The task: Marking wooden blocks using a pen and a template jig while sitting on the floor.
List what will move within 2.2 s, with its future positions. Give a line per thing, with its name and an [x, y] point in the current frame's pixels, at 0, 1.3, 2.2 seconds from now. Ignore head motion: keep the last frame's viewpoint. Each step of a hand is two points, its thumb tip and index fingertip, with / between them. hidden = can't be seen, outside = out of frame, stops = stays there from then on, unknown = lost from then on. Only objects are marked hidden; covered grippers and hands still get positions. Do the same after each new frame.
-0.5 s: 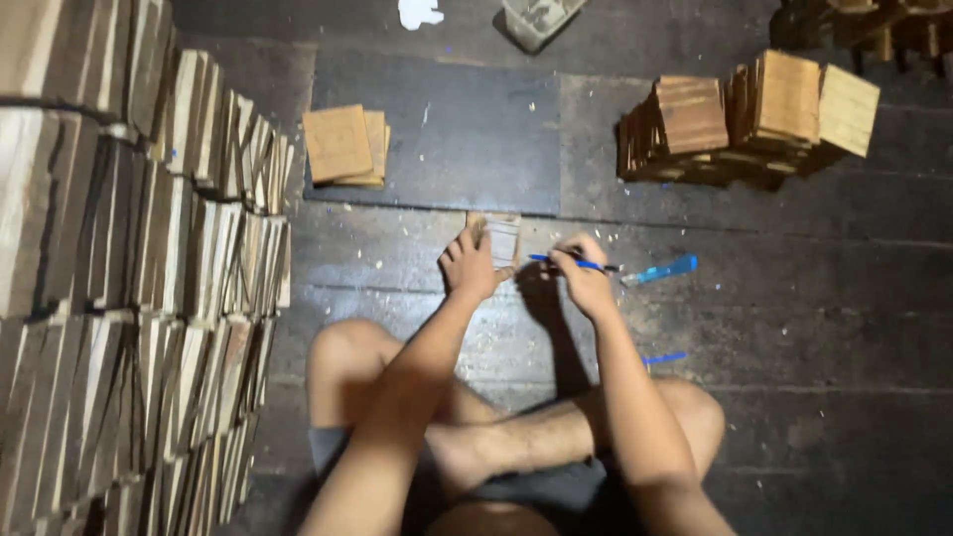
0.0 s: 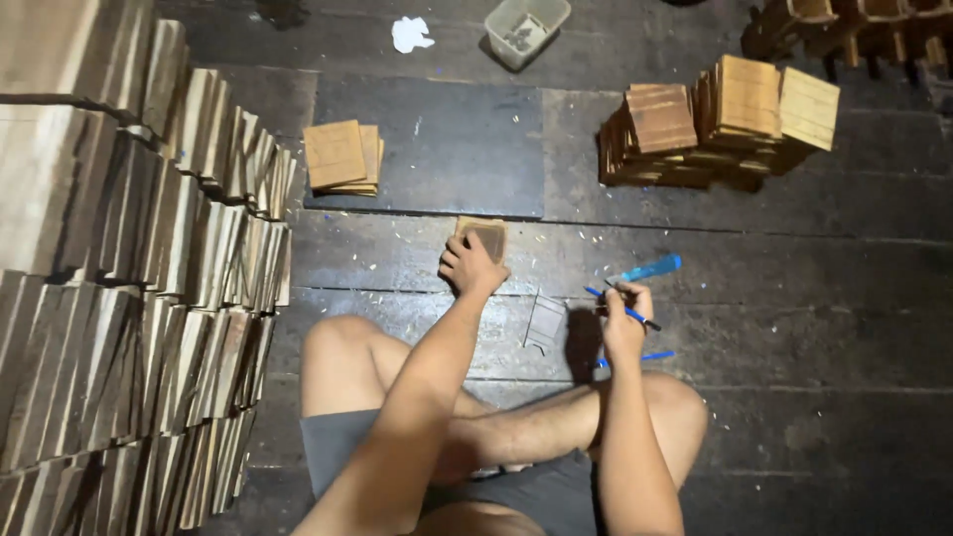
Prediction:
blue pen: [622, 307] [668, 119] [518, 253]
gray template jig: [545, 323] [552, 323] [452, 250]
wooden block with dark stain: [482, 241] [340, 158] [340, 158]
reddish-brown wooden block: [661, 116] [651, 121] [492, 243]
left hand: [506, 266]/[471, 236] [555, 338]/[562, 303] [471, 264]/[457, 242]
right hand: [613, 291]/[619, 288] [618, 149]/[678, 125] [482, 260]/[513, 261]

